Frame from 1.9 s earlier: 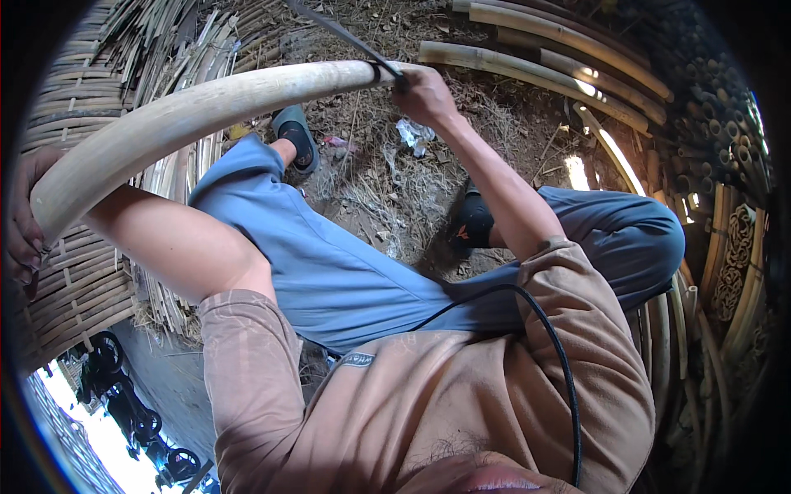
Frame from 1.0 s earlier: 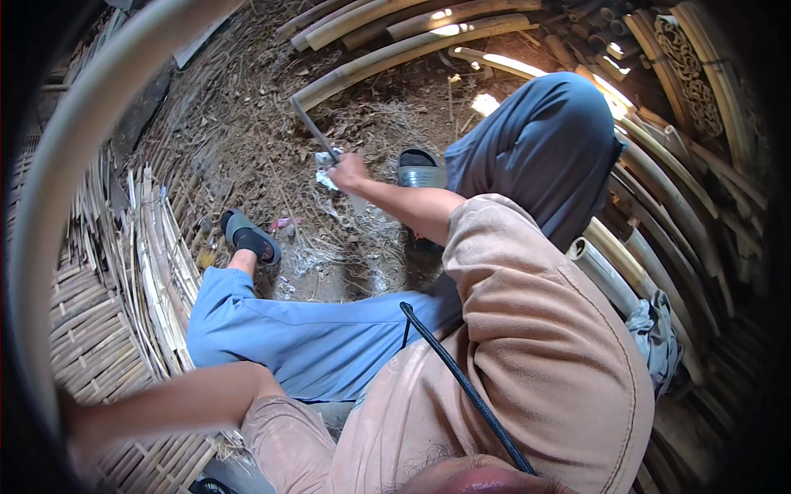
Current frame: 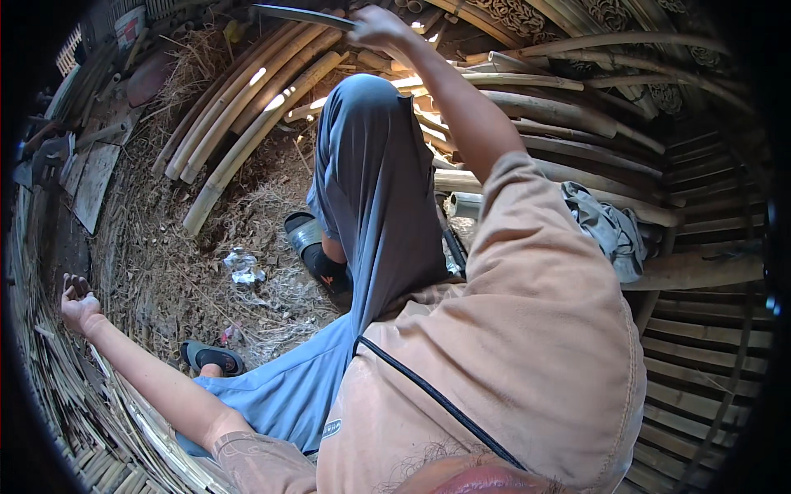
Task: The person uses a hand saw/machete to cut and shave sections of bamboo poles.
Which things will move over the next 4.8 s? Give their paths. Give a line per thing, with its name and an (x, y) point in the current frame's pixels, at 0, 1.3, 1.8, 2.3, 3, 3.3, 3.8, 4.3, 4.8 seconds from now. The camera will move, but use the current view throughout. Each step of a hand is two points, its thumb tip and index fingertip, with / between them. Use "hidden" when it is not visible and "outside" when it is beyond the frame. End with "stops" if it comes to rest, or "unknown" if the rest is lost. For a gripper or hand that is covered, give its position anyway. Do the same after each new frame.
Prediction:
machete with pale handle: (319, 19) hidden (302, 53) (61, 137) (177, 179) (185, 184) (187, 180) (190, 186) (194, 177)
tan bamboo tube: hidden hidden (409, 63) (223, 203) (269, 174) (271, 171) (283, 183) (283, 192) (296, 184)
left hand: (68, 297)/(64, 285) (74, 314)/(71, 305) (72, 302)/(74, 294) (167, 180)/(148, 174) (246, 215)/(223, 208) (247, 210)/(218, 209) (249, 224)/(228, 228) (263, 237)/(241, 236) (284, 226)/(265, 206)
right hand: (342, 41)/(345, 26) (471, 78)/(469, 74) (353, 49)/(353, 40) (114, 127)/(114, 112) (199, 153)/(199, 144) (207, 160)/(210, 151) (209, 160)/(213, 150) (210, 163)/(213, 153) (215, 158)/(215, 151)

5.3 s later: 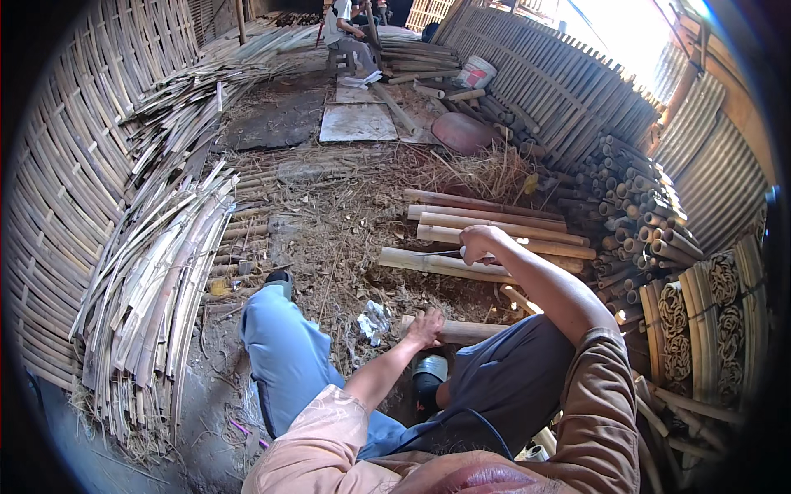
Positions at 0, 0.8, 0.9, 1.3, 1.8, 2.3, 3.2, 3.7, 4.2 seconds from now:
machete with pale handle: (450, 252) (507, 187) (491, 200) (437, 266) (509, 261) (436, 298) (456, 258) (446, 239) (378, 303)
tan bamboo tube: (467, 332) (403, 192) (380, 170) (345, 240) (281, 205) (326, 227) (334, 244) (330, 247) (329, 251)
left hand: (440, 346)/(440, 322) (386, 276)/(360, 262) (384, 260)/(357, 246) (357, 235)/(332, 219) (309, 210)/(278, 198) (314, 176)/(289, 149) (347, 171)/(323, 147) (347, 183)/(326, 147) (299, 210)/(295, 179)
right hand: (474, 266)/(478, 260) (517, 215)/(521, 201) (509, 222)/(510, 209) (476, 270)/(477, 262) (469, 322)/(478, 316) (509, 325)/(513, 324) (505, 263)/(507, 255) (451, 290)/(454, 292) (377, 335)/(385, 331)

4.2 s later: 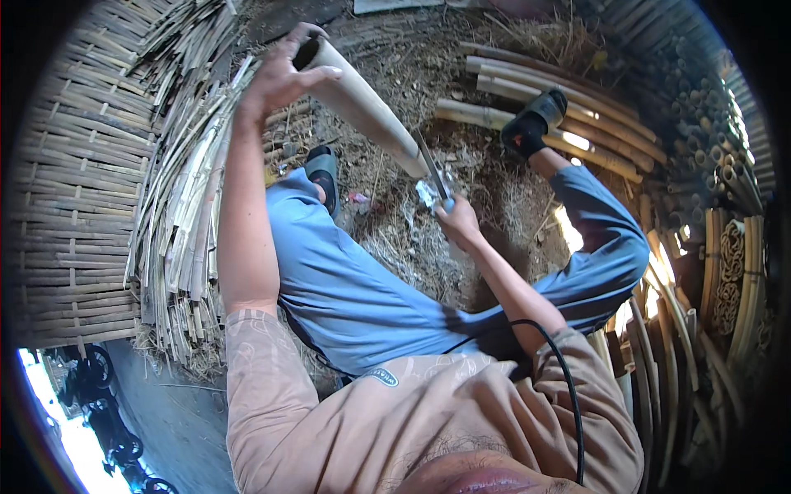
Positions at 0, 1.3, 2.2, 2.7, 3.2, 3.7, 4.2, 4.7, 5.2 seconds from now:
machete with pale handle: (434, 170) (373, 143) (378, 142) (400, 150) (384, 139) (397, 148) (417, 147) (424, 160) (414, 163)
tan bamboo tube: (371, 114) (388, 139) (380, 142) (384, 140) (382, 144) (382, 145) (384, 147) (361, 159) (361, 159)
left hand: (327, 74)/(316, 42) (345, 113)/(336, 83) (336, 126)/(337, 83) (346, 133)/(350, 86) (351, 141)/(357, 93) (366, 152)/(370, 99) (375, 152)/(371, 95) (386, 135)/(383, 85) (378, 115)/(369, 78)
right hand: (434, 207)/(442, 203) (397, 218)/(396, 203) (397, 214)/(397, 196) (420, 192)/(425, 184) (420, 183)/(404, 193) (422, 183)/(406, 190) (430, 193)/(431, 160) (442, 202)/(439, 166) (424, 193)/(426, 158)

